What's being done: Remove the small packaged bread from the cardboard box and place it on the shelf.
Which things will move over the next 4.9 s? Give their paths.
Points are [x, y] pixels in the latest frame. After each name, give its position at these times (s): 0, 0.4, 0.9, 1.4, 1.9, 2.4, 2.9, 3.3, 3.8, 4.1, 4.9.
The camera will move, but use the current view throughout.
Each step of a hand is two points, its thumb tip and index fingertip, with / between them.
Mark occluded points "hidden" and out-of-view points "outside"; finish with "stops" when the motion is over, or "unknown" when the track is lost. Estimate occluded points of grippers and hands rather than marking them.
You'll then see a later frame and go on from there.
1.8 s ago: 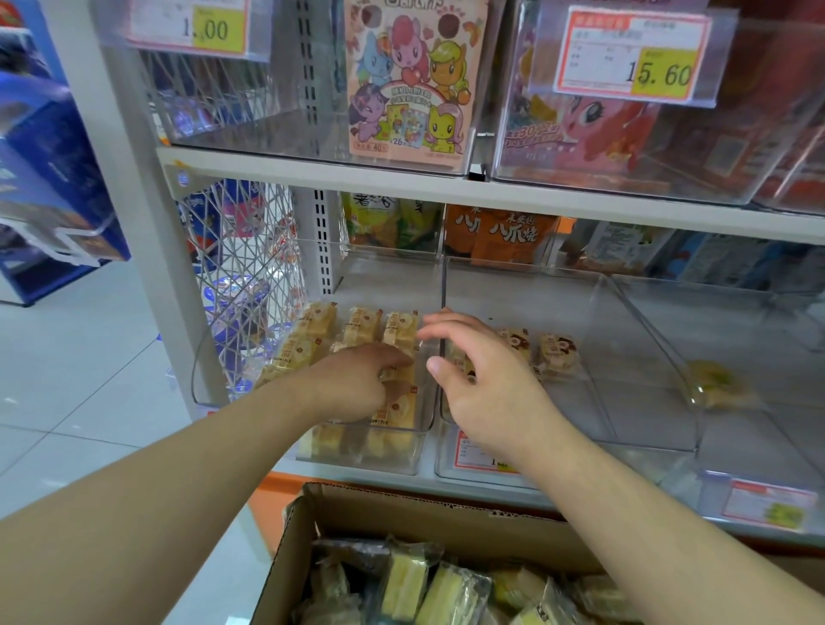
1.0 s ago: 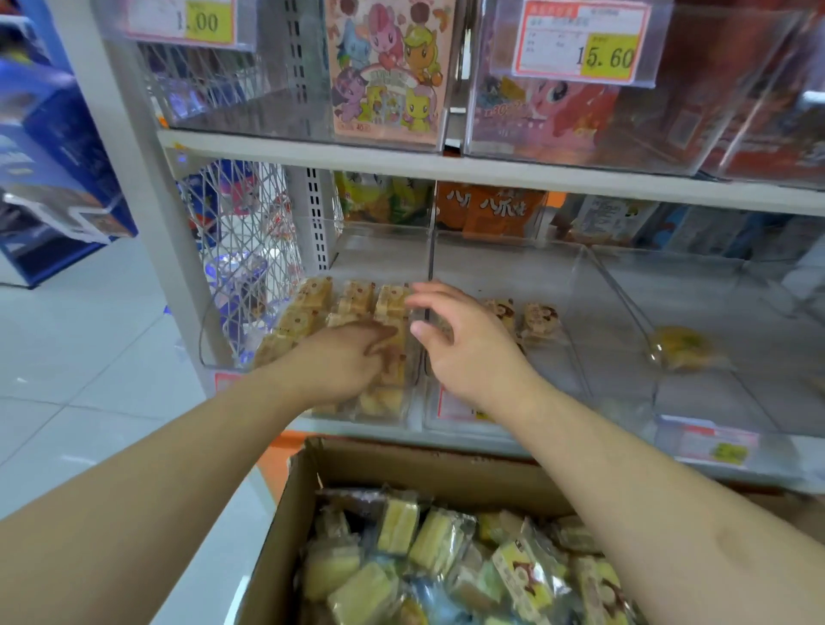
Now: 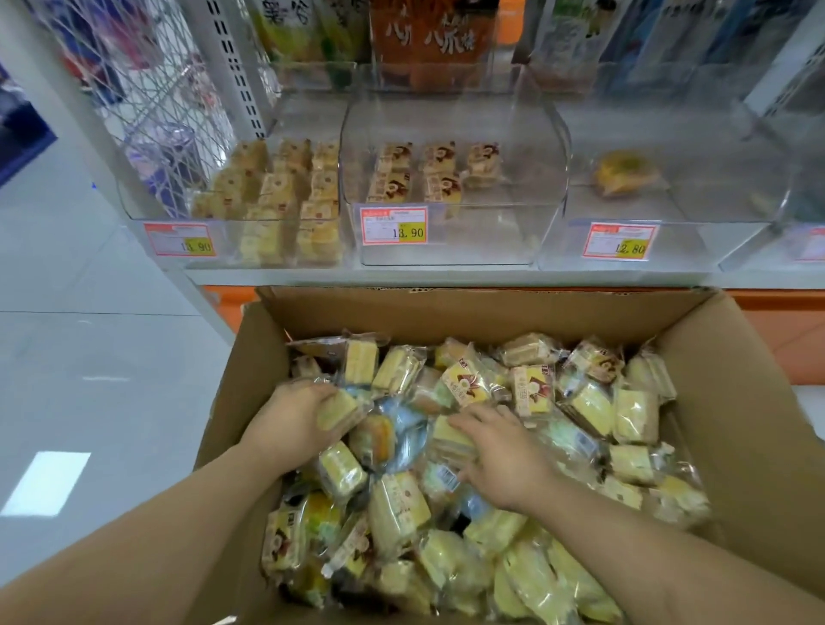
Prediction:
small wrapped bread with brown label: [338, 410] [362, 382] [412, 321] [403, 273] [459, 170] [500, 182] [491, 191] [493, 188] hidden hidden [494, 187]
small wrapped bread with brown label: [451, 438] [454, 403] [503, 311] [501, 257] [586, 126] [631, 99] [628, 107] [631, 109] [609, 90] [529, 121] [508, 223]
left hand: [351, 426]/[334, 389] [339, 394]/[351, 361] [434, 344]/[412, 304] [417, 308]/[396, 259] [476, 172]/[448, 113] [519, 177]/[511, 143] [508, 170]/[500, 146] [514, 201]/[506, 159] [596, 115]/[610, 44] [517, 117]/[508, 96] [506, 202]/[501, 191]
right hand: [457, 466]/[447, 409] [457, 423]/[458, 381] [480, 351]/[490, 299] [500, 311]/[503, 243] [554, 166]/[576, 113] [614, 122]/[637, 87] [609, 129]/[630, 94] [608, 130]/[628, 95] [579, 104]/[599, 73] [571, 155]/[584, 82] [569, 160]/[570, 103]

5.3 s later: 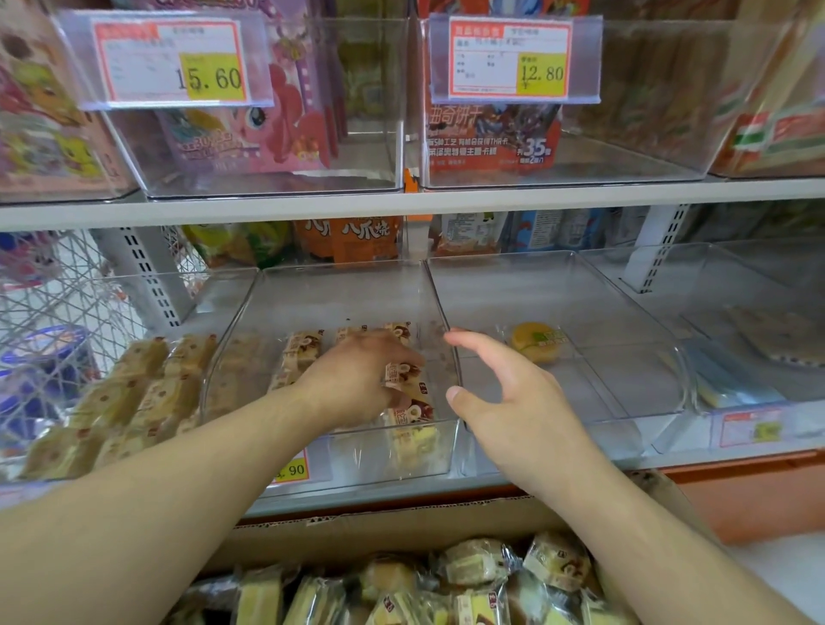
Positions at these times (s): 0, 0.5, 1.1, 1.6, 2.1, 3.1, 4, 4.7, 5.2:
small wrapped bread with brown label: [397, 611] [397, 611] [397, 611] [410, 616] [405, 621] [232, 477] stops
small wrapped bread with brown label: [480, 608] [480, 608] [480, 608] [484, 617] [473, 598] [360, 406] [351, 408] stops
left hand: [410, 395]/[426, 358] [425, 409]/[432, 381] outside/[407, 556] outside/[383, 574] outside/[378, 622] [213, 522]/[187, 395] [221, 522]/[172, 391] [221, 516]/[167, 389] [224, 518]/[165, 388]
right hand: [453, 382]/[445, 322] [453, 384]/[446, 322] [492, 593]/[478, 527] outside/[462, 579] outside/[443, 592] [348, 430]/[333, 398] [335, 407]/[334, 400] [335, 407]/[335, 405] [335, 415]/[343, 396]

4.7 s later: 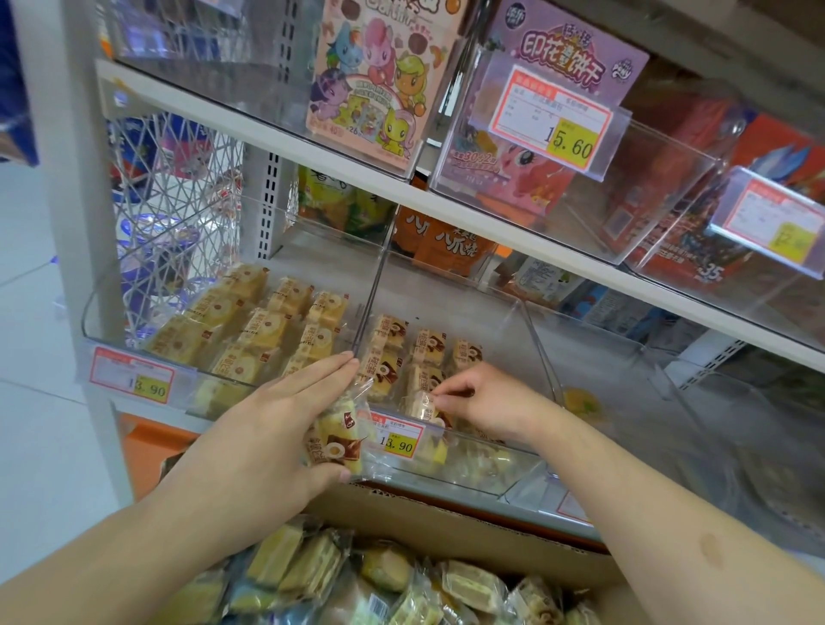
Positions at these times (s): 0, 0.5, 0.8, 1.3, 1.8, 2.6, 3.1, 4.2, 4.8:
small wrapped bread with brown label: [339, 433] [342, 434] [339, 434] [340, 436] [340, 436] [341, 437] [348, 432] [371, 387] [377, 382]
left hand: [360, 464]/[366, 343] [361, 467]/[365, 342] [361, 468]/[366, 344] [360, 468]/[364, 344] [361, 467]/[367, 345] [362, 466]/[367, 342] [364, 471]/[364, 346] [356, 435]/[369, 339] [356, 441]/[369, 342]
right hand: [432, 402]/[425, 399] [427, 409]/[429, 393] [425, 395]/[417, 372] [429, 394]/[417, 388] [433, 402]/[425, 395] [420, 411]/[414, 390] [427, 388]/[413, 359] [374, 401]/[376, 376] [366, 390]/[371, 351]

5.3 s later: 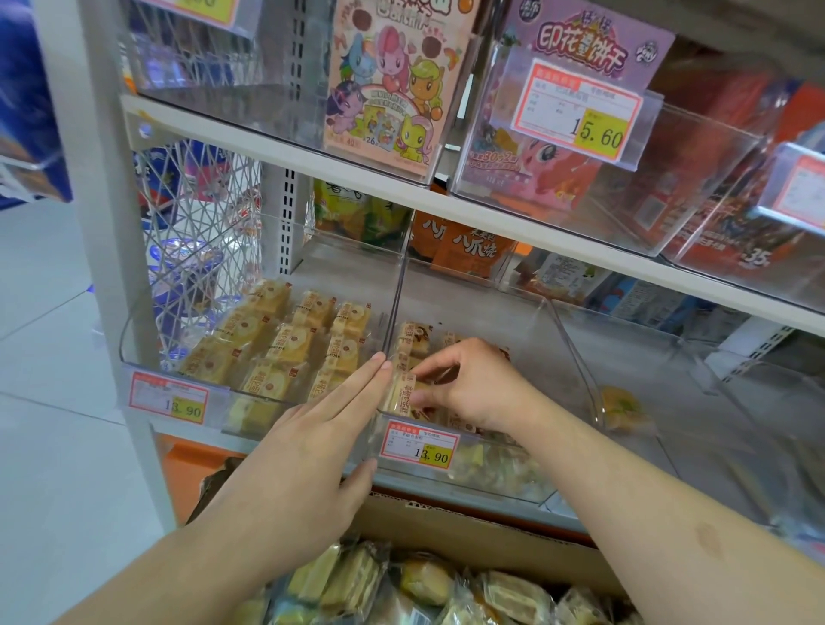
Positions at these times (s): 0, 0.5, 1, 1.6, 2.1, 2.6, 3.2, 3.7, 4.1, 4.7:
left hand: [389, 451]/[397, 352] [390, 450]/[397, 349] [391, 450]/[397, 350] [388, 454]/[398, 354] [388, 454]/[394, 354] [387, 454]/[397, 356] [389, 454]/[391, 351] [426, 535]/[434, 417] outside outside
right hand: [405, 399]/[407, 374] [402, 415]/[404, 389] [402, 417]/[404, 391] [398, 414]/[390, 387] [399, 417]/[387, 392] [454, 419]/[455, 407] [454, 432]/[449, 407] [573, 503]/[563, 467] outside outside

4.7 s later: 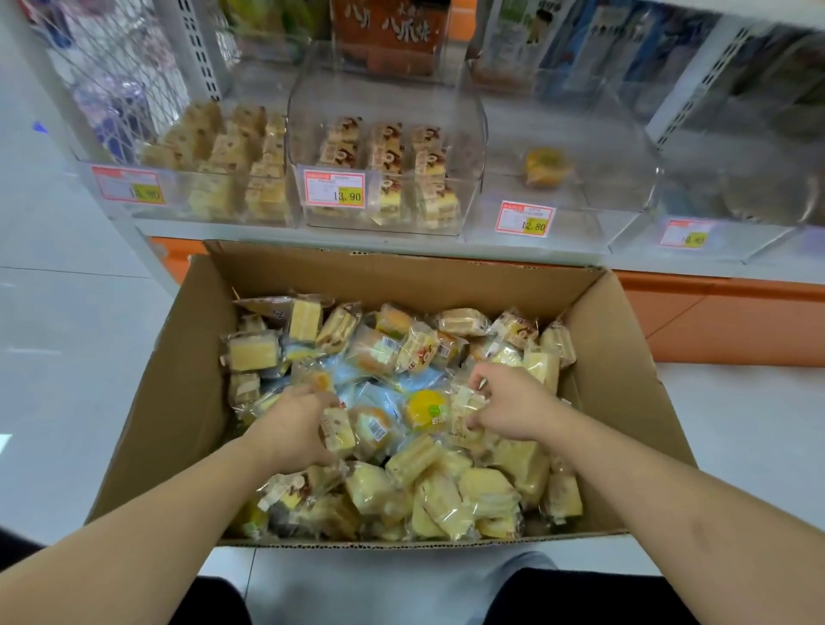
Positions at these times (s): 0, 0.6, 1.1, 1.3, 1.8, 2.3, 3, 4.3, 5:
small wrapped yellow bread: [338, 429] [360, 286] [318, 245] [262, 211] [145, 151] [199, 177] [201, 160] [228, 111] [228, 111]
small wrapped yellow bread: [468, 410] [438, 295] [372, 226] [289, 188] [194, 81] [264, 101] hidden [275, 111] [275, 111]
left hand: [340, 462]/[340, 396] [370, 310]/[371, 225] [330, 223]/[341, 210] [283, 202]/[276, 183] [114, 97]/[75, 90] [142, 114]/[132, 129] [113, 96]/[117, 104] [120, 149]/[127, 118] [358, 405]/[363, 363]
right hand: [464, 426]/[471, 395] [447, 267]/[443, 250] [388, 189]/[385, 190] [287, 133]/[311, 159] [191, 123]/[178, 52] [260, 119]/[258, 82] [139, 153]/[89, 72] [198, 104]/[201, 58] [455, 401]/[457, 357]

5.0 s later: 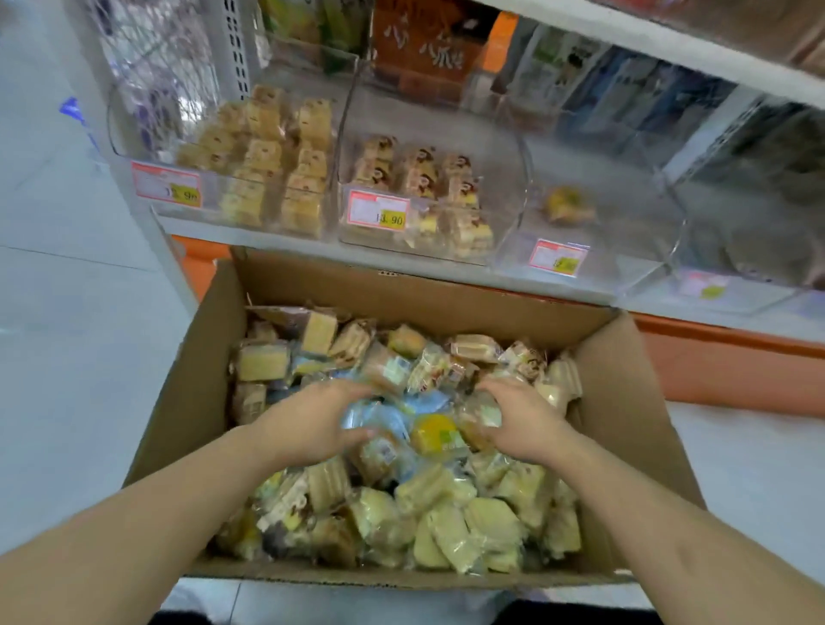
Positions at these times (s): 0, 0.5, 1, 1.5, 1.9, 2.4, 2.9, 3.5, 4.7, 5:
small wrapped yellow bread: [374, 514] [389, 511] [405, 364] [393, 294] [365, 244] [265, 174] [41, 50] [5, 50] [56, 95] [82, 81]
small wrapped yellow bread: [423, 490] [426, 485] [476, 359] [463, 315] [434, 273] [337, 205] [165, 102] [120, 100] [160, 61] [160, 61]
left hand: [382, 430]/[385, 385] [377, 559]/[394, 486] [376, 356]/[392, 357] [406, 330]/[394, 294] [402, 317]/[386, 270] [335, 266]/[311, 212] [143, 81]/[117, 95] [123, 97]/[123, 99] [116, 123]/[97, 118] [126, 101]/[117, 113]
right hand: [473, 430]/[474, 384] [435, 511]/[411, 461] [467, 352]/[472, 332] [470, 305]/[470, 295] [441, 286]/[461, 243] [343, 299]/[358, 191] [216, 175]/[229, 98] [183, 184]/[152, 68] [183, 52]/[132, 12] [165, 93]/[135, 28]

